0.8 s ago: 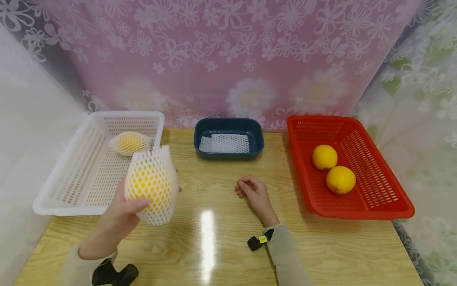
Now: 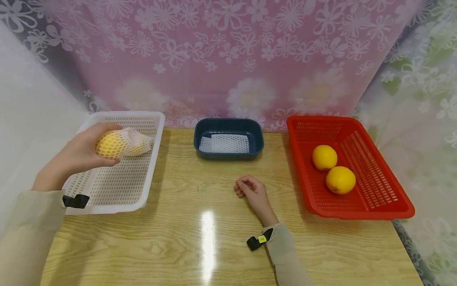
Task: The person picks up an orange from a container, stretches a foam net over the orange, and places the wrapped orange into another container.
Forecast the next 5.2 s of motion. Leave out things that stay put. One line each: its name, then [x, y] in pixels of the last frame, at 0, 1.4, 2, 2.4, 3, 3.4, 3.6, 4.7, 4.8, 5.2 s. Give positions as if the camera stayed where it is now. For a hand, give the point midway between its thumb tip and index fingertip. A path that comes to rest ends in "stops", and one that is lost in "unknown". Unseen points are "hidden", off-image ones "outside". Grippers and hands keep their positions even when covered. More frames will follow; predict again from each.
orange wrapped in white foam net: [117, 144] [131, 164] [129, 164] [129, 161] stops
left hand: [127, 145] [136, 164] [134, 165] [132, 162] [134, 160] [133, 159] [131, 156] [212, 184] [220, 187] [237, 194]

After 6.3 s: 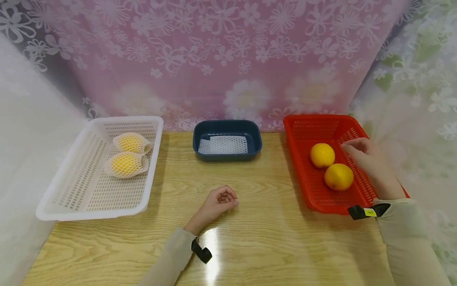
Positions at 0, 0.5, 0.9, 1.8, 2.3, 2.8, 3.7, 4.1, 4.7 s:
orange: [338, 176] [338, 177] [337, 181] [336, 171] [316, 159] [263, 171] [232, 192] [231, 194] [224, 193]
left hand: [242, 200] [243, 202] [239, 193] [239, 190] [239, 191] [239, 191] [240, 189] [239, 191] [236, 189]
right hand: [347, 145] [338, 165] [331, 175] [331, 167] [311, 157] [264, 170] [237, 184] [243, 183] [243, 187]

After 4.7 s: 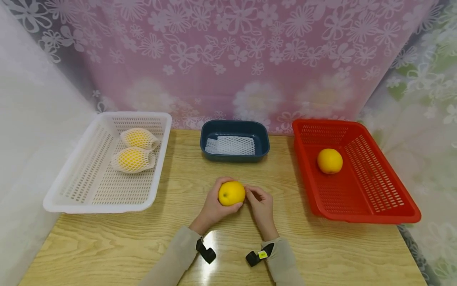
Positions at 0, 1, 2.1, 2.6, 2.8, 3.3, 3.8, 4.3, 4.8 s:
left hand: [242, 191] [240, 189] [245, 191] [246, 193] [246, 194] [246, 194] [246, 193] [236, 180] [233, 151]
right hand: [249, 189] [238, 196] [239, 194] [251, 188] [256, 187] [258, 169] [253, 144] [250, 145] [247, 147]

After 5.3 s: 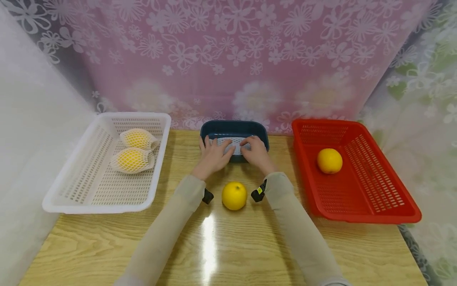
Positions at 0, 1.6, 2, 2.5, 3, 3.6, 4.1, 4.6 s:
white foam net sleeve: [232, 145] [225, 181] [238, 198] [229, 195] [244, 200] [238, 193] [235, 192] [234, 195]
left hand: [239, 144] [235, 156] [232, 170] [225, 169] [240, 191] [232, 175] [229, 176] [229, 182]
right hand: [246, 147] [256, 158] [253, 175] [243, 191] [255, 176] [252, 173] [252, 175] [251, 183]

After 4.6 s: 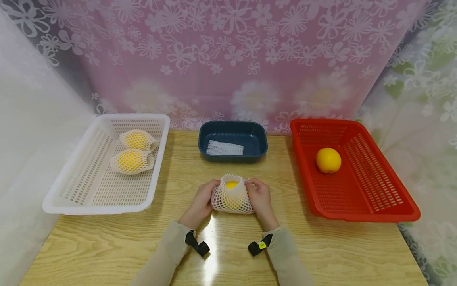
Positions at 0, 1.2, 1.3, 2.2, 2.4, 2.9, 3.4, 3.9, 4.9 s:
left hand: [228, 182] [230, 179] [237, 183] [236, 190] [235, 187] [230, 183] [228, 182] [227, 178] [237, 186]
right hand: [250, 183] [250, 185] [250, 186] [244, 185] [242, 187] [237, 189] [238, 190] [243, 185] [242, 188]

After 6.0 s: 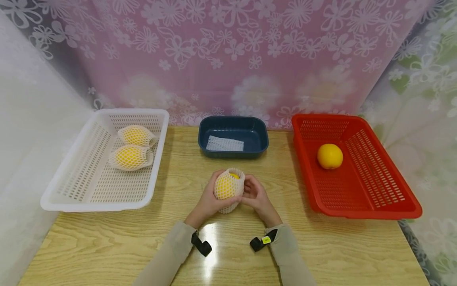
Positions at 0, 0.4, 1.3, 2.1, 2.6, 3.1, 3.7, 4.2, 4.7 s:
orange: [227, 187] [226, 189] [218, 178] [185, 172] [114, 152] [107, 168] [127, 182] stops
white foam net sleeve: [229, 189] [228, 192] [220, 180] [185, 173] [115, 152] [112, 167] [130, 183] stops
left hand: [238, 183] [237, 186] [224, 173] [189, 164] [123, 145] [121, 166] [138, 184] [139, 186] [135, 182]
right hand: [242, 188] [239, 189] [250, 175] [244, 183] stops

